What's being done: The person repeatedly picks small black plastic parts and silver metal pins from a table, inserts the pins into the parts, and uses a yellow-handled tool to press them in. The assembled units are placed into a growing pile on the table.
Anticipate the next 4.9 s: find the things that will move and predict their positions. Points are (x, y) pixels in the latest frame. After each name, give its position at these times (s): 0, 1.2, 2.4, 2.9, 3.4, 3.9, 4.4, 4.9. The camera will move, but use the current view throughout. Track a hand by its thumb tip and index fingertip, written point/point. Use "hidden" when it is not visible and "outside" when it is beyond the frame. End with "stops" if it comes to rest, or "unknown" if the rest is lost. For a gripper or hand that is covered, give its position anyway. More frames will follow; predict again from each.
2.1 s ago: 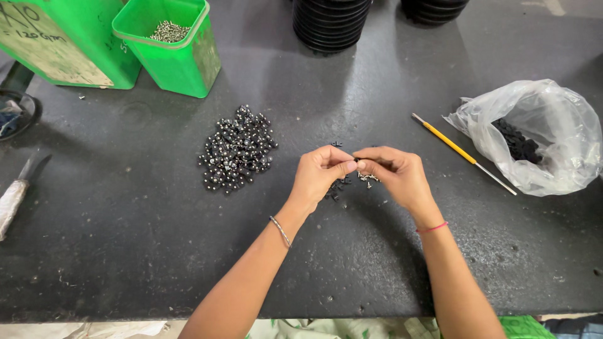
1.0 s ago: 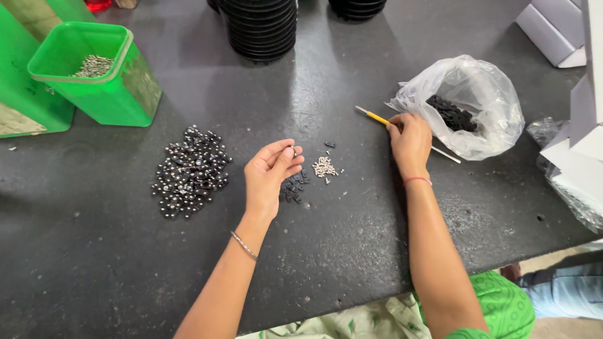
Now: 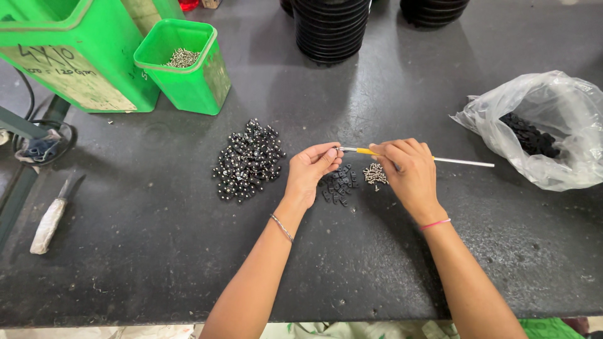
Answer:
yellow-handled metal tool: (413, 156) (374, 174) (466, 177) (474, 165) stops
small black plastic part: (337, 150) (297, 170) hidden hidden hidden hidden hidden hidden
small black plastic part: hidden hidden hidden (326, 174) (336, 187) (324, 169) stops
small silver metal pin: hidden hidden hidden hidden (372, 176) (329, 170) (324, 173) hidden
left hand: (334, 153)/(339, 147) (295, 173)/(297, 167) (212, 176)/(217, 155) (327, 175)/(323, 172) (330, 191)/(330, 185) (319, 172)/(317, 167) (314, 175)/(315, 169) (320, 175)/(320, 167)
right hand: (377, 159)/(374, 149) (330, 179)/(325, 174) (436, 163)/(447, 152) (405, 176)/(404, 168) (376, 176)/(373, 170) (332, 171)/(333, 165) (327, 173)/(327, 167) (329, 172)/(327, 165)

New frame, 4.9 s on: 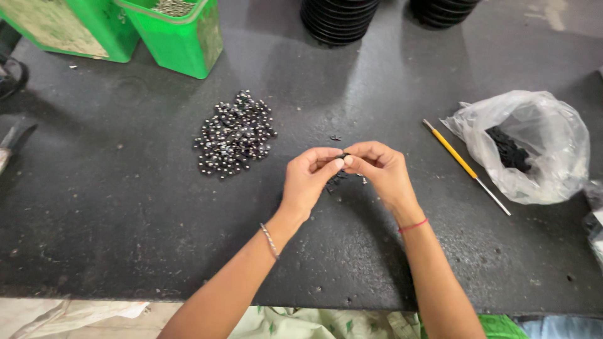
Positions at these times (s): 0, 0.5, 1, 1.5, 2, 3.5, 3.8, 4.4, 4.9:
small black plastic part: (343, 156) (330, 143) (338, 147) (352, 152) (353, 156) hidden hidden hidden hidden
small silver metal pin: hidden (387, 175) (371, 157) (354, 153) hidden hidden hidden hidden hidden
small silver metal pin: hidden hidden hidden hidden hidden hidden (378, 161) (351, 155) (345, 155)
left hand: (340, 162)/(341, 153) (328, 150)/(330, 139) (335, 152)/(336, 146) (348, 157)/(346, 154) (347, 160)/(348, 156) (337, 160)/(334, 157) (343, 159)/(343, 155) (338, 158)/(336, 144) (339, 156)/(332, 140)
right hand: (350, 159)/(348, 151) (393, 181)/(389, 168) (375, 161)/(375, 155) (357, 155)/(359, 152) (359, 157)/(356, 151) (393, 164)/(393, 155) (381, 164)/(379, 157) (357, 157)/(355, 151) (349, 158)/(348, 153)

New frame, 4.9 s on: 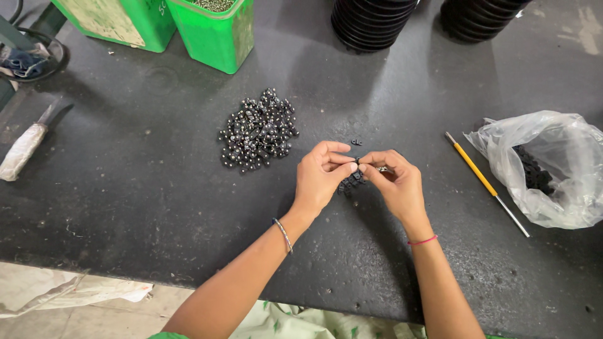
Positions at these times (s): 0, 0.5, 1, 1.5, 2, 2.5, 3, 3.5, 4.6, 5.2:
yellow-handled metal tool: (485, 182) (485, 182) (485, 182) (485, 182) (485, 182) (485, 182) (485, 182) (485, 182) (426, 181) (427, 184)
small black plastic part: (357, 162) (360, 166) (352, 157) (346, 156) (350, 160) (367, 166) (367, 170) (371, 178) (342, 157) (340, 159)
small silver metal pin: hidden hidden hidden (394, 190) (385, 175) (370, 167) hidden hidden hidden hidden
left hand: (353, 166)/(347, 149) (354, 167)/(348, 152) (347, 162)/(347, 158) (345, 161)/(349, 156) (350, 165)/(352, 161) (365, 170)/(362, 165) (365, 173)/(360, 168) (369, 183)/(370, 169) (337, 158)/(343, 153) (337, 160)/(341, 156)
right hand: (363, 168)/(363, 163) (366, 171)/(362, 161) (384, 171)/(385, 156) (398, 195)/(397, 185) (390, 179)/(390, 173) (375, 170)/(375, 165) (373, 174)/(370, 164) (381, 174)/(373, 170) (389, 174)/(392, 165) (389, 175)/(386, 170)

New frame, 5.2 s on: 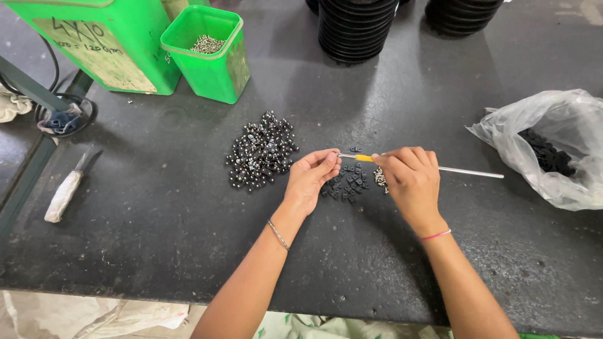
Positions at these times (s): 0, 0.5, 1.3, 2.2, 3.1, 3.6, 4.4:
yellow-handled metal tool: (418, 166) (407, 169) (413, 165) (412, 166) (408, 165) (417, 162) (480, 164)
left hand: (333, 157)/(337, 153) (334, 159)/(337, 153) (335, 160)/(338, 152) (336, 163)/(339, 155) (336, 161)/(338, 154) (339, 161)/(340, 154) (335, 177)/(333, 169)
right hand: (380, 163)/(376, 158) (372, 172)/(383, 160) (383, 163)/(388, 157) (394, 166)/(393, 159) (388, 169)/(392, 157) (408, 157)/(403, 153) (432, 160)/(435, 150)

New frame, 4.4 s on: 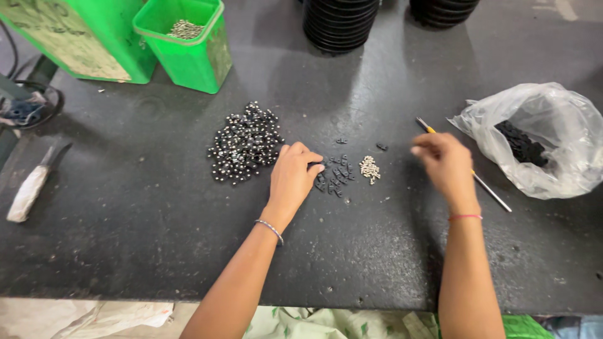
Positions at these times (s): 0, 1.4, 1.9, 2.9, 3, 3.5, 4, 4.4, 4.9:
small black plastic part: (321, 164) (339, 156) (345, 157) (333, 152) (334, 154) (341, 155) (342, 158) (343, 160) hidden
small silver metal pin: hidden hidden hidden hidden (369, 154) (344, 159) (343, 160) hidden hidden
left hand: (322, 168)/(320, 160) (335, 161)/(333, 155) (339, 162)/(340, 156) (332, 158)/(331, 151) (334, 160)/(333, 152) (337, 160)/(338, 157) (338, 163)/(338, 160) (341, 163)/(341, 161) (287, 141)/(288, 131)
right hand: (415, 150)/(419, 140) (345, 159)/(348, 154) (350, 158)/(348, 153) (371, 156)/(371, 149) (371, 155)/(371, 150) (350, 159)/(352, 155) (346, 162)/(349, 158) (347, 162)/(346, 156) (397, 142)/(398, 135)

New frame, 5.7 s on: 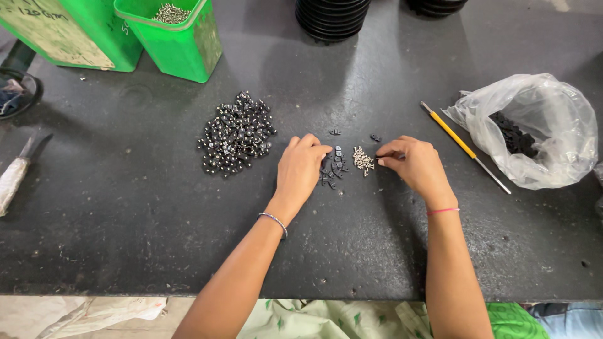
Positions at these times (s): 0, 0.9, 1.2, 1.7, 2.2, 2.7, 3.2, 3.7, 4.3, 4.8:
small black plastic part: (327, 155) (332, 145) (333, 146) (335, 147) (321, 138) (331, 147) (340, 151) (340, 155) hidden hidden
small silver metal pin: (377, 159) (334, 149) (334, 148) hidden hidden hidden hidden hidden hidden hidden
small silver metal pin: hidden hidden hidden hidden hidden (368, 159) (343, 153) hidden hidden hidden
left hand: (322, 155)/(330, 149) (328, 149)/(329, 139) (329, 151)/(330, 146) (332, 152)/(333, 147) (322, 141)/(319, 139) (329, 153)/(331, 147) (337, 157)/(336, 152) (336, 159)/(336, 156) (255, 125)/(253, 113) (325, 164)/(319, 162)
right hand: (381, 162)/(380, 153) (340, 151)/(342, 145) (339, 150)/(342, 144) (340, 150)/(339, 145) (383, 161)/(381, 150) (372, 160)/(370, 154) (347, 154)/(349, 150) (346, 156)/(345, 150) (399, 130)/(400, 124) (377, 160)/(376, 149)

